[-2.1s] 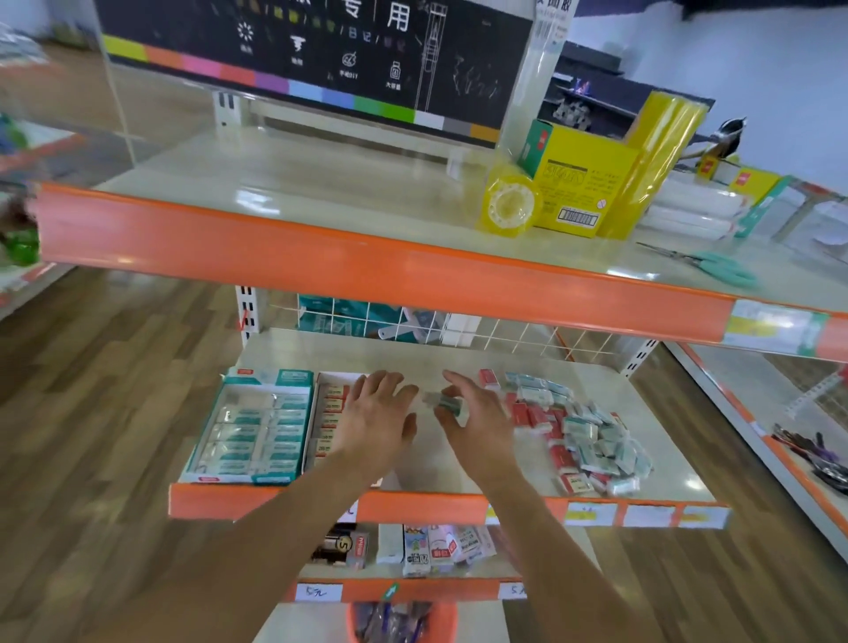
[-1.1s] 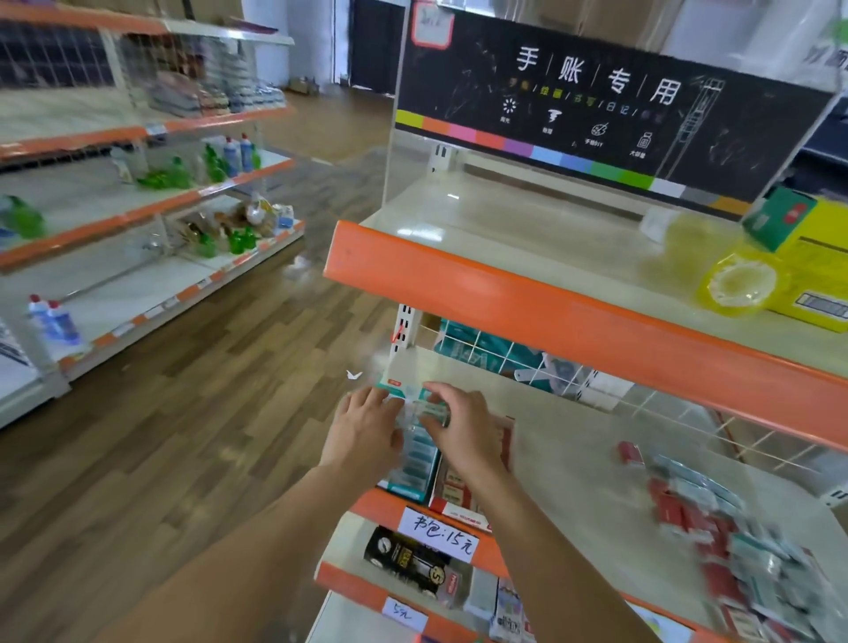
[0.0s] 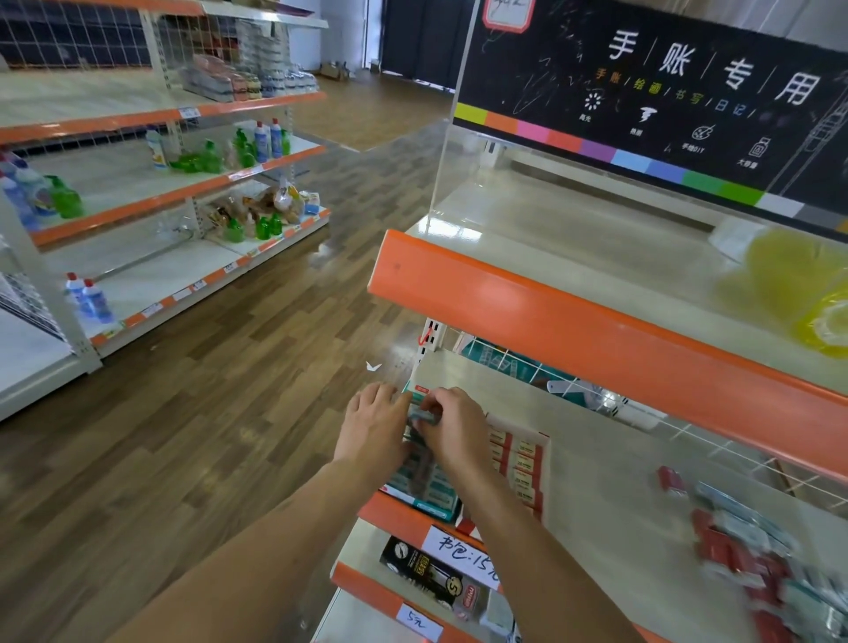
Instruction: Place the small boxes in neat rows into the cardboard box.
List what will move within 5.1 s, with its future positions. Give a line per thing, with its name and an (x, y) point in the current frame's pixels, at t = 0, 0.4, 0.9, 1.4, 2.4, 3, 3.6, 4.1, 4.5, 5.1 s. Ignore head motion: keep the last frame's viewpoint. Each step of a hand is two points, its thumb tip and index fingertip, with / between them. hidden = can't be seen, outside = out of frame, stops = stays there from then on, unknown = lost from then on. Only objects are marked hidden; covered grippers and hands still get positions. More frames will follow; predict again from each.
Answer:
small red and cream eraser box: (712, 548) (712, 548) (712, 548) (712, 548) (712, 548) (712, 548) (686, 543) (681, 552) (670, 551) (654, 551)
left hand: (411, 431)/(415, 389) (422, 437)/(432, 406) (425, 444)/(434, 406) (433, 441)/(433, 413) (584, 508)/(594, 483) (629, 566)/(615, 559) (613, 555)/(612, 551) (611, 556)/(610, 551) (625, 552)/(614, 552) (610, 565)/(612, 555)
right hand: (415, 416)/(421, 404) (436, 423)/(432, 400) (437, 422)/(431, 420) (448, 419)/(446, 388) (614, 520)/(615, 490) (678, 578)/(684, 545) (685, 564)/(711, 522) (686, 556)/(692, 522) (659, 557)/(686, 571) (650, 557)/(680, 523)

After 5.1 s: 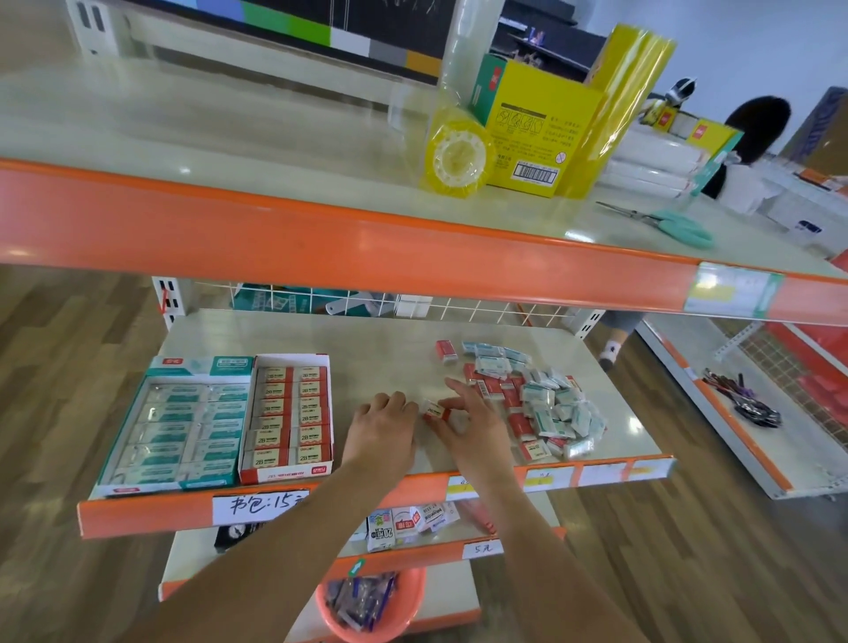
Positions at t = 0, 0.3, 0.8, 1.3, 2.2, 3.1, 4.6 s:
small red and cream eraser box: (436, 411) (431, 407) (355, 399) (307, 405) (282, 407) hidden hidden
left hand: (405, 439)/(405, 430) (403, 414)/(407, 396) (296, 420)/(300, 391) (264, 426)/(262, 390) (253, 413)/(251, 381) (354, 419)/(362, 394) (411, 433)/(410, 417)
right hand: (431, 417)/(446, 380) (427, 410)/(440, 379) (350, 411)/(353, 375) (302, 402)/(305, 366) (274, 423)/(259, 405) (394, 408)/(391, 380) (457, 425)/(455, 399)

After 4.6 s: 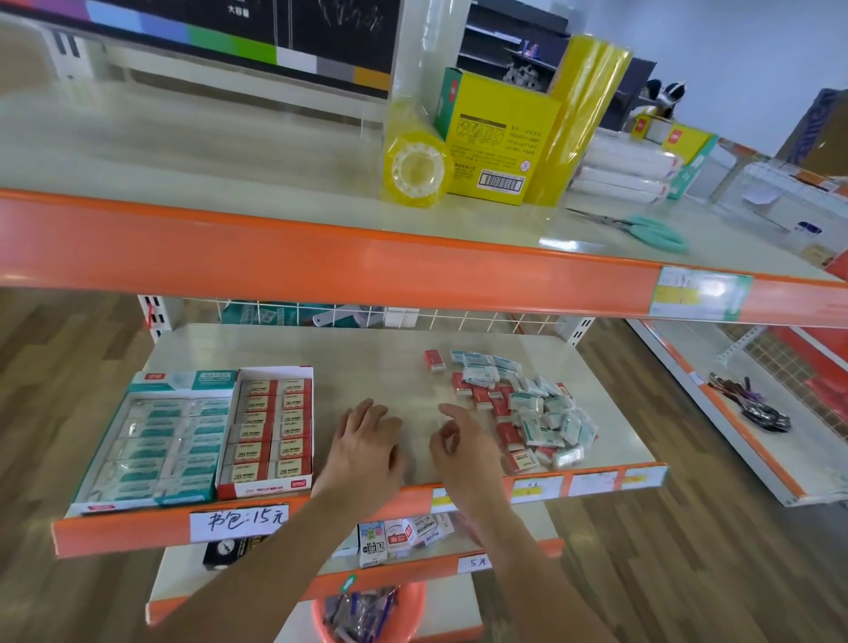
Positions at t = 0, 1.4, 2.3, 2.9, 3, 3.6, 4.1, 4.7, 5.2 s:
small red and cream eraser box: hidden (356, 391) (290, 405) (288, 404) (291, 404) hidden hidden hidden hidden
left hand: (395, 445)/(395, 428) (320, 411)/(326, 381) (250, 417)/(258, 385) (267, 416)/(269, 398) (270, 420)/(273, 400) (350, 420)/(356, 401) (396, 453)/(408, 434) (401, 448)/(407, 429) (398, 446)/(404, 430)
right hand: (442, 435)/(440, 409) (345, 396)/(361, 371) (289, 408)/(286, 394) (293, 408)/(285, 419) (295, 410)/(284, 407) (379, 403)/(391, 381) (446, 433)/(456, 409) (453, 434)/(464, 395) (445, 434)/(454, 401)

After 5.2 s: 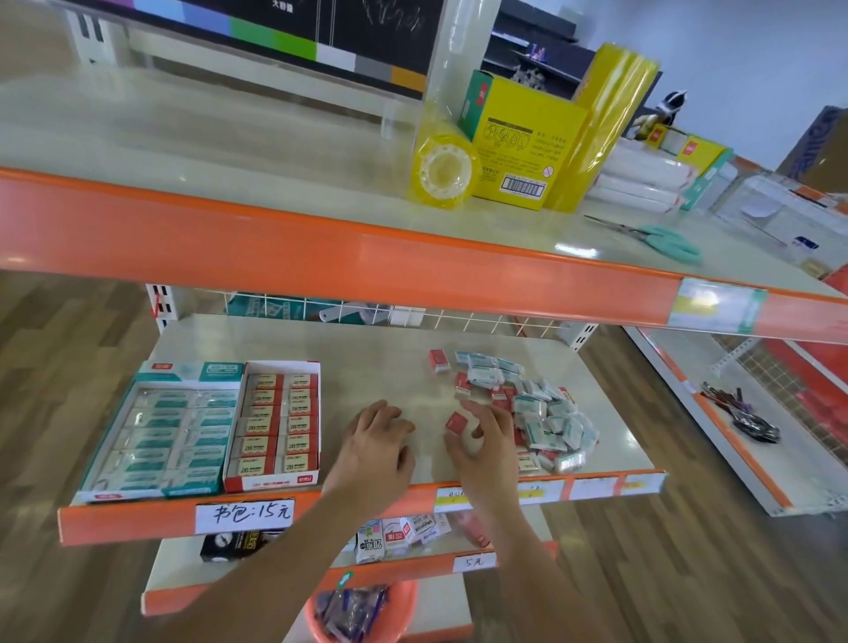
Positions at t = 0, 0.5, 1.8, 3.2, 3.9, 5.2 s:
small red and cream eraser box: (456, 423) (432, 428) (427, 430) (254, 397) (256, 402) hidden
left hand: (404, 445)/(410, 429) (405, 441)/(410, 430) (407, 439)/(413, 415) (244, 421)/(232, 386) (248, 419)/(241, 385) (405, 452)/(410, 423)
right hand: (450, 434)/(460, 402) (436, 439)/(436, 423) (418, 433)/(427, 403) (248, 399)/(246, 369) (273, 405)/(248, 409) (442, 433)/(442, 406)

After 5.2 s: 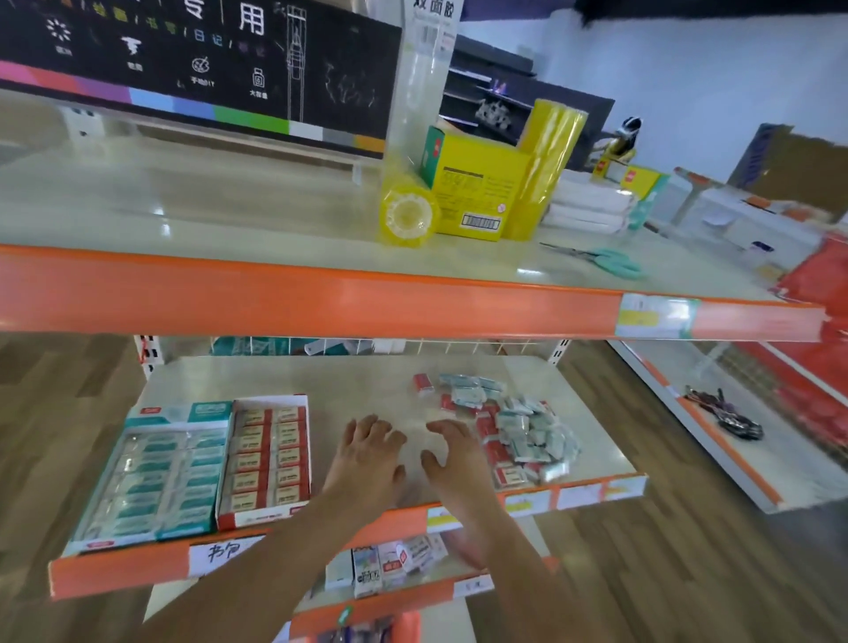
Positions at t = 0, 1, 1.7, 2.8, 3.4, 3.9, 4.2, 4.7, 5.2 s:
small red and cream eraser box: (510, 475) hidden (428, 464) (392, 437) (309, 419) (286, 418) (287, 417) (285, 418) hidden
left hand: (395, 476)/(398, 447) (416, 481)/(412, 469) (412, 473)/(409, 463) (360, 436)/(362, 409) (267, 449)/(266, 419) (256, 432)/(253, 411) (258, 430)/(255, 411) (258, 434)/(255, 416) (285, 441)/(286, 417)
right hand: (429, 454)/(428, 428) (458, 482)/(446, 458) (427, 479)/(430, 453) (382, 440)/(397, 414) (301, 424)/(311, 399) (289, 417)/(290, 410) (283, 425)/(287, 420) (296, 414)/(291, 419) (313, 414)/(310, 401)

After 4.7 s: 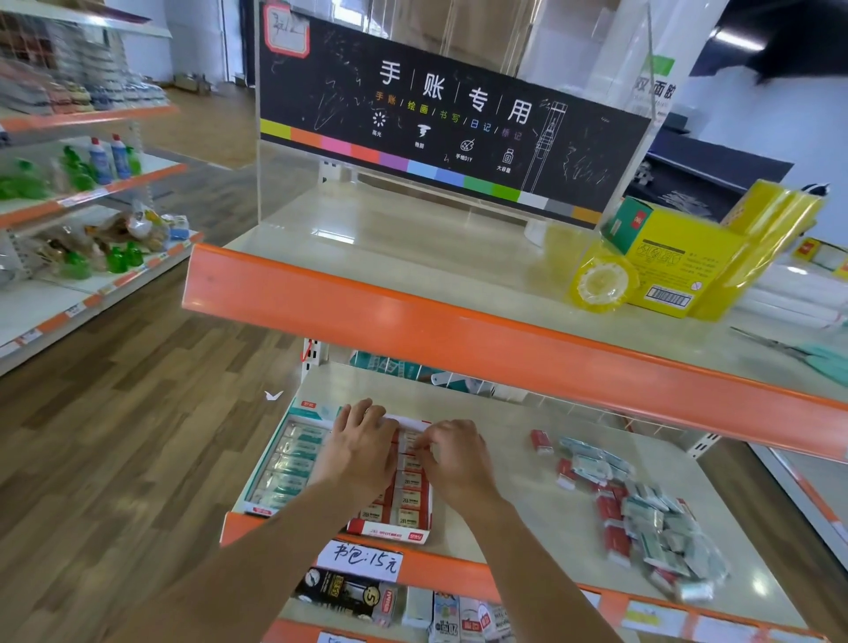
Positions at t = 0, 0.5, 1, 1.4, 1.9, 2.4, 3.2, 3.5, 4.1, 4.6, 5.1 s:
small red and cream eraser box: (617, 545) (617, 545) (617, 545) (617, 545) (617, 545) (537, 517) (534, 521) (537, 536) (524, 526) (492, 474) (417, 444)
left hand: (390, 451)/(389, 433) (412, 465)/(415, 441) (479, 487)/(488, 456) (499, 537)/(505, 517) (507, 537)/(507, 513) (511, 536)/(515, 505) (511, 534)/(521, 521) (513, 531)/(512, 519) (509, 530)/(507, 513) (468, 471)/(472, 437) (385, 449)/(383, 418)
right hand: (424, 441)/(418, 444) (441, 445)/(438, 432) (500, 488)/(505, 462) (550, 527)/(553, 501) (569, 554)/(569, 518) (537, 540)/(550, 498) (547, 535)/(540, 496) (529, 554)/(524, 517) (524, 540)/(533, 514) (486, 480)/(499, 460) (417, 449)/(421, 437)

